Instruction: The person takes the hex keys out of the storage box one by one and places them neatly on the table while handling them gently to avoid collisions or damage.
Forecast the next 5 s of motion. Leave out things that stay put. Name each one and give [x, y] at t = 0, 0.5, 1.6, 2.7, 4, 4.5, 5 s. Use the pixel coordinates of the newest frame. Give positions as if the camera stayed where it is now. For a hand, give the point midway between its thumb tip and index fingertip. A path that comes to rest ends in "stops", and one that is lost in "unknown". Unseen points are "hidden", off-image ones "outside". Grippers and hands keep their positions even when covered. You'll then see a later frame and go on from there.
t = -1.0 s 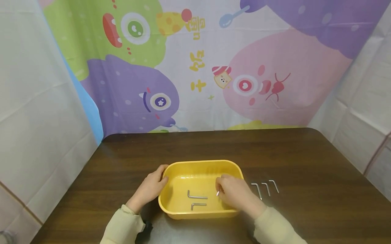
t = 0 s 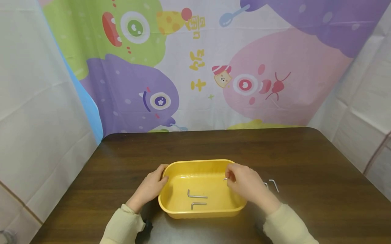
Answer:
thin silver hex key: [226, 179] [237, 169] [266, 173] [280, 180] [283, 185] stops
right hand: [226, 176] [234, 167] [259, 161] [273, 171] [275, 176] stops

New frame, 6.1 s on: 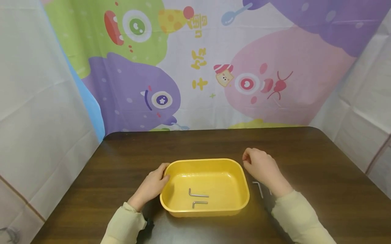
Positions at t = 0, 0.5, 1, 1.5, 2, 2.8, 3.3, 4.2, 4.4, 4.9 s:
long silver hex key: [197, 195] [197, 195] [197, 195] [197, 195] [190, 194] [190, 196] [191, 198] [190, 195] [189, 193] [195, 185]
right hand: [241, 159] [218, 166] [200, 177] [193, 185] [193, 193] [194, 194] [195, 195] [191, 189] [191, 187] [196, 181]

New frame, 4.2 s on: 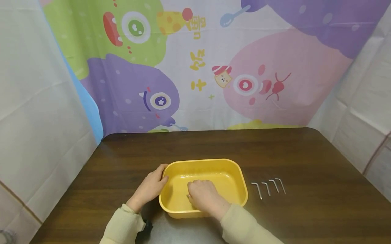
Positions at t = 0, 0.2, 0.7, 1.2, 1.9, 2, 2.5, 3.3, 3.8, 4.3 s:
long silver hex key: [189, 197] [189, 194] [194, 186] [199, 179] [215, 167] [218, 165] [239, 159] [273, 165] [285, 171] [289, 180]
right hand: [190, 190] [190, 188] [195, 182] [202, 177] [216, 166] [218, 164] [238, 157] [265, 156] [276, 163] [281, 171]

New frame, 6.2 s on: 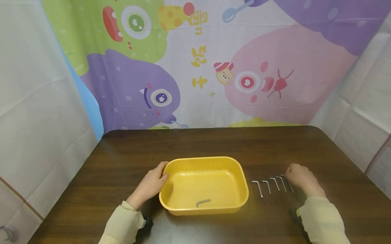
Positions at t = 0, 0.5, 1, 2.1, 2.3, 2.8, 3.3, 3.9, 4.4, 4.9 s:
short silver hex key: [203, 202] [203, 202] [203, 202] [203, 202] [203, 202] [203, 202] [201, 202] [200, 205] [201, 194] [218, 188]
right hand: [285, 173] [279, 164] [260, 161] [219, 174] [210, 179] [201, 195] [204, 197] [203, 199] [205, 189] [213, 178]

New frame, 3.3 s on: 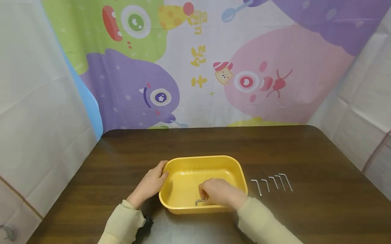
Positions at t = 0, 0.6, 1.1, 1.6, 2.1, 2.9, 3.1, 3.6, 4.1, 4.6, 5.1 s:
short silver hex key: [201, 201] [200, 204] [201, 193] [218, 187] [224, 197] [221, 198] [221, 196] [221, 183] [229, 166] [250, 155] [276, 157]
right hand: [203, 196] [202, 197] [205, 188] [213, 177] [217, 184] [220, 192] [221, 189] [220, 179] [228, 164] [246, 153] [268, 151]

